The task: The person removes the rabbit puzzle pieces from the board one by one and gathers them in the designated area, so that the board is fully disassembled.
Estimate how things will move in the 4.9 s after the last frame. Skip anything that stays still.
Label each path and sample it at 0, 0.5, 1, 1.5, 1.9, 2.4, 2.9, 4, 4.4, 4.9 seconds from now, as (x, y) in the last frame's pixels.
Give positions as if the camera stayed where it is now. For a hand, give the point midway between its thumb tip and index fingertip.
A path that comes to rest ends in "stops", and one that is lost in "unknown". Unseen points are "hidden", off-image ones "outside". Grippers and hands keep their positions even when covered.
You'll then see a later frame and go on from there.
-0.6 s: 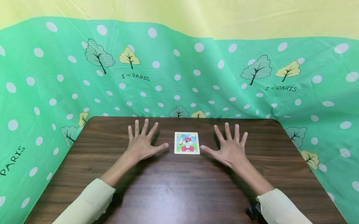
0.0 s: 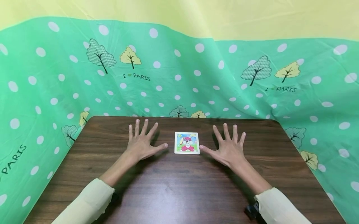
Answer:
left hand: (167, 134) (166, 135) (168, 144) (172, 146) (175, 147) stops

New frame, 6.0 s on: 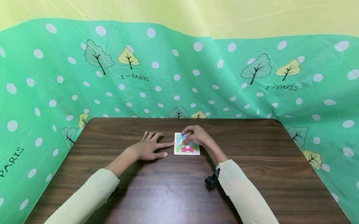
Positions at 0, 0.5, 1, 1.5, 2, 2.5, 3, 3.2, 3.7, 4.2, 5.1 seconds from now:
pale blue and green corner puzzle piece: (179, 137) (179, 137) (179, 137) (180, 136) (181, 135) (185, 133) (194, 132) (198, 132) (207, 134) (210, 135) (210, 135)
right hand: (188, 140) (188, 141) (187, 140) (188, 139) (189, 135) (193, 132) (203, 130) (206, 130) (215, 131) (218, 131) (217, 132)

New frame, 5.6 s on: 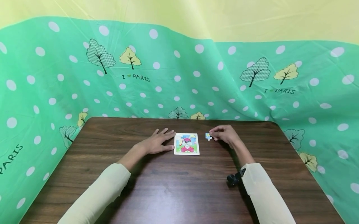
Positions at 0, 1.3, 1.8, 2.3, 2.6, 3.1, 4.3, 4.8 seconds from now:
right hand: (216, 134) (201, 139) (195, 140) (194, 141) (194, 140) stops

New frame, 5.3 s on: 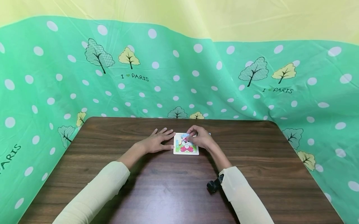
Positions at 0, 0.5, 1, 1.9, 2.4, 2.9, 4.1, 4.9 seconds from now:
blue and pink edge puzzle piece: (186, 136) (186, 135) (187, 135) (194, 135) (203, 133) (211, 134) (216, 135) (215, 135)
right hand: (193, 137) (194, 137) (194, 136) (201, 137) (211, 134) (219, 134) (225, 135) (222, 133)

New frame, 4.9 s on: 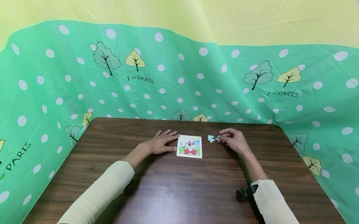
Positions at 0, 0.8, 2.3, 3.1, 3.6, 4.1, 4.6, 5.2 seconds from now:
right hand: (225, 136) (204, 144) stops

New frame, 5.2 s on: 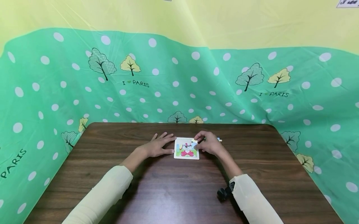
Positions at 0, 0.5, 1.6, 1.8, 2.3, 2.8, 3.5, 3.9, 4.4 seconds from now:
yellow and blue corner puzzle piece: (194, 142) (197, 142) (213, 139) (219, 137) (227, 138) (227, 139) stops
right hand: (200, 145) (203, 144) (221, 139) (226, 136) (236, 136) (236, 139) (235, 141) (236, 140) (231, 138)

